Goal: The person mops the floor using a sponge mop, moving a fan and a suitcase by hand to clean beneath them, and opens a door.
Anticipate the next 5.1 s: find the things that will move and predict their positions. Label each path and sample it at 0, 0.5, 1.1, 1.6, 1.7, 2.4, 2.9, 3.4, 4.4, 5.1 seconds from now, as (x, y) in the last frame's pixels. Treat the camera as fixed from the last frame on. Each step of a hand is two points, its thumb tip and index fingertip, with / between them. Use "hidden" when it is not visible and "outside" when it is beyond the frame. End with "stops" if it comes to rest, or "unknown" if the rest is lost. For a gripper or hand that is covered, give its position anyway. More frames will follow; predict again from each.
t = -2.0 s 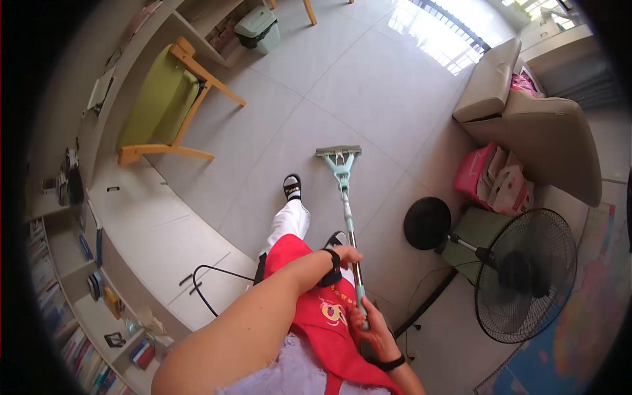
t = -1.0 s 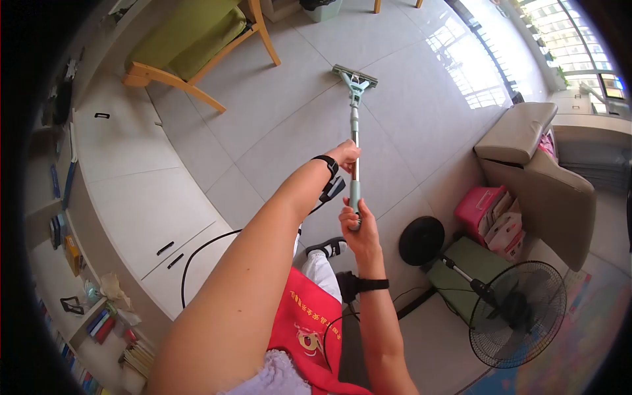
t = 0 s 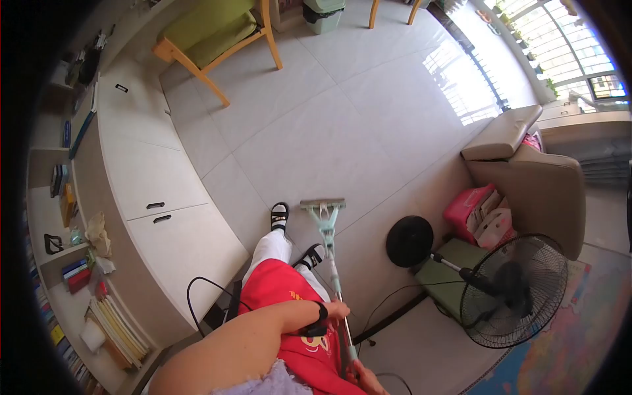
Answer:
mint-green sponge mop: (333, 269) (359, 156) (353, 105) (332, 190) (330, 220) (303, 175) (276, 192) (351, 287) (368, 90) (367, 206)
left hand: (339, 318)/(339, 314) (369, 197)/(361, 194) (351, 144)/(346, 130) (334, 237)/(325, 220) (340, 272)/(326, 257) (320, 212)/(308, 202) (300, 226)/(294, 223) (380, 326)/(375, 323) (366, 116)/(363, 121) (359, 257)/(351, 254)
right hand: (355, 359)/(352, 368) (366, 244)/(358, 255) (349, 153)/(340, 159) (341, 281)/(330, 294) (345, 318)/(335, 331) (318, 258)/(312, 273) (307, 267)/(308, 283) (389, 366)/(393, 378) (376, 140)/(372, 147) (362, 301)/(357, 309)

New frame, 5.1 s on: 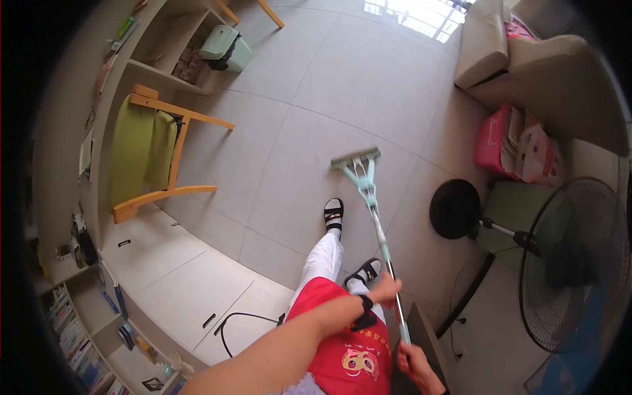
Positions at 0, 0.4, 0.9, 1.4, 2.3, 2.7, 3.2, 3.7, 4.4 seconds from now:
mint-green sponge mop: (379, 232) (392, 261) (376, 217) (340, 77) (361, 193) (394, 314) (402, 205) (406, 142) (402, 322)
left hand: (398, 282)/(389, 280) (409, 311)/(399, 307) (394, 278)/(387, 275) (347, 106)/(342, 112) (371, 232)/(363, 229) (392, 360)/(394, 354) (404, 249)/(394, 243) (407, 169)/(402, 173) (399, 346)/(389, 348)
right hand: (404, 342)/(402, 351) (420, 365)/(414, 372) (388, 344)/(390, 348) (348, 141)/(343, 152) (380, 290)/(377, 299) outside (399, 325)/(402, 326) (413, 224)/(418, 234) outside

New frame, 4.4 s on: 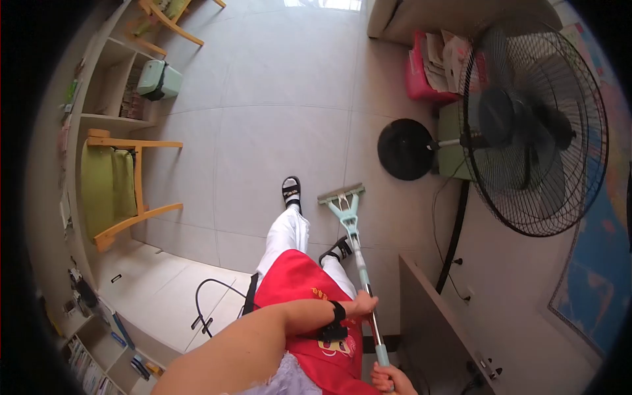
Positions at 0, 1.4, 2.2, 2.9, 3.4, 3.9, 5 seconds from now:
mint-green sponge mop: (360, 264) (289, 126) (299, 175) (216, 94) (281, 175) (354, 263) (218, 88)
left hand: (376, 296)/(368, 302) (312, 149)/(310, 157) (324, 214)/(320, 216) (233, 119)/(231, 123) (313, 211)/(312, 213) (383, 302)/(372, 296) (238, 112)/(234, 114)
right hand: (380, 368)/(382, 367) (313, 199)/(323, 206) (320, 299)/(326, 295) (225, 136)/(219, 149) (324, 243)/(322, 257) (389, 371)/(395, 379) (229, 124)/(224, 136)

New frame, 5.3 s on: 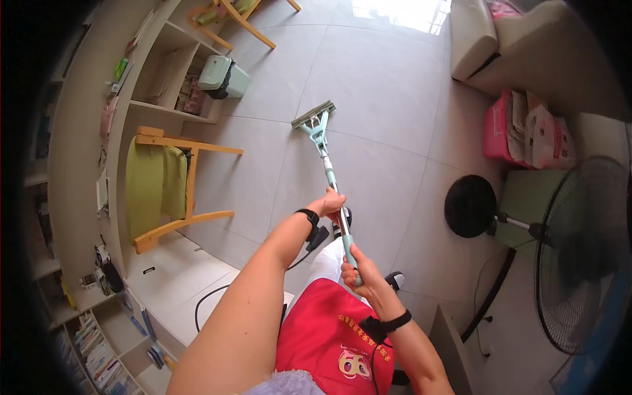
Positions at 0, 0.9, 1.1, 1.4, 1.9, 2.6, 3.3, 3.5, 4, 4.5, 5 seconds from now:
mint-green sponge mop: (330, 173) (423, 338) (428, 301) (421, 235) (432, 315) (504, 148) (483, 201) (471, 221) (428, 284) (434, 302) (479, 123)
left hand: (344, 198)/(335, 196) (421, 364)/(417, 355) (425, 336)/(415, 325) (421, 265)/(415, 266) (429, 343)/(425, 344) (495, 177)/(491, 177) (468, 230)/(459, 227) (448, 252)/(442, 258) (398, 332)/(398, 328) (423, 344)/(411, 331) (470, 160)/(463, 161)
right hand: (354, 245)/(349, 260) outside outside (422, 341)/(424, 346) outside (497, 197)/(497, 207) (467, 272)/(463, 274) (447, 298)/(444, 301) (412, 383)/(410, 386) outside (472, 183)/(467, 187)

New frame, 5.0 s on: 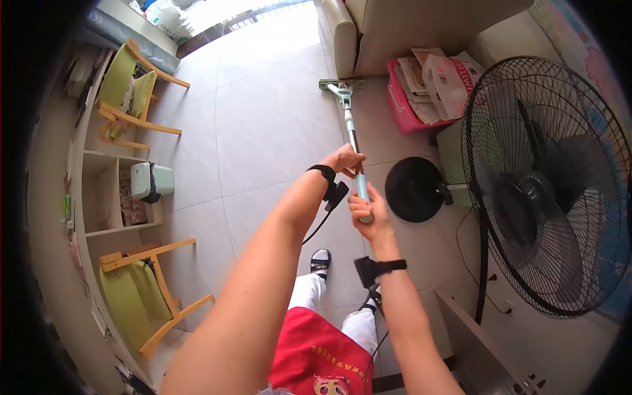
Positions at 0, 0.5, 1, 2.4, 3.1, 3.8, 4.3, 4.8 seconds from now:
mint-green sponge mop: (350, 123) (360, 192) (399, 341) (394, 259) (426, 361) (452, 344) (453, 389) outside
left hand: (364, 162)/(358, 167) (371, 240)/(360, 231) (409, 375)/(398, 370) (391, 286)/(384, 296) (426, 375)/(419, 373) (449, 358)/(443, 361) (451, 389)/(440, 388) (424, 327)/(423, 335)
right hand: (365, 190)/(359, 198) (376, 278)/(367, 288) outside (400, 336)/(391, 347) outside outside outside outside

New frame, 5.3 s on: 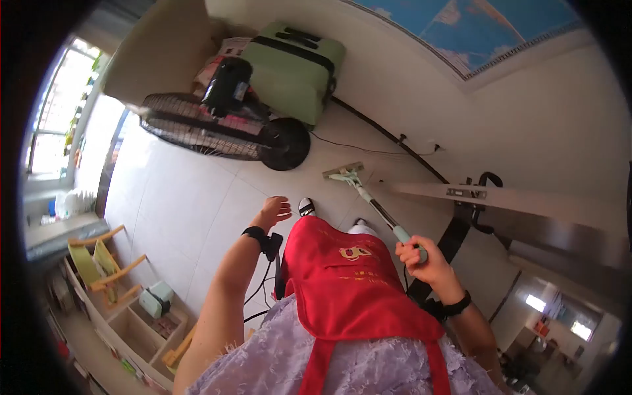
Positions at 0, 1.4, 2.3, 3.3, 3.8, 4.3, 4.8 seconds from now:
mint-green sponge mop: (373, 202) (347, 183) (361, 187) (475, 238) (486, 237) (489, 243) (472, 249)
gray-brown door with black handle: (543, 219) (511, 270) (513, 316) stops
left hand: (286, 199)/(288, 201) (354, 175)/(351, 179) (373, 200)/(373, 205) (476, 249)/(474, 244) (475, 257)/(471, 256) (481, 255)/(474, 253) (458, 262)/(452, 263)
right hand: (410, 242)/(410, 244) (421, 225)/(430, 225) (393, 213)/(386, 210) (510, 278)/(499, 278) (505, 284)/(498, 281) (495, 281)/(490, 281) (473, 290)/(467, 290)

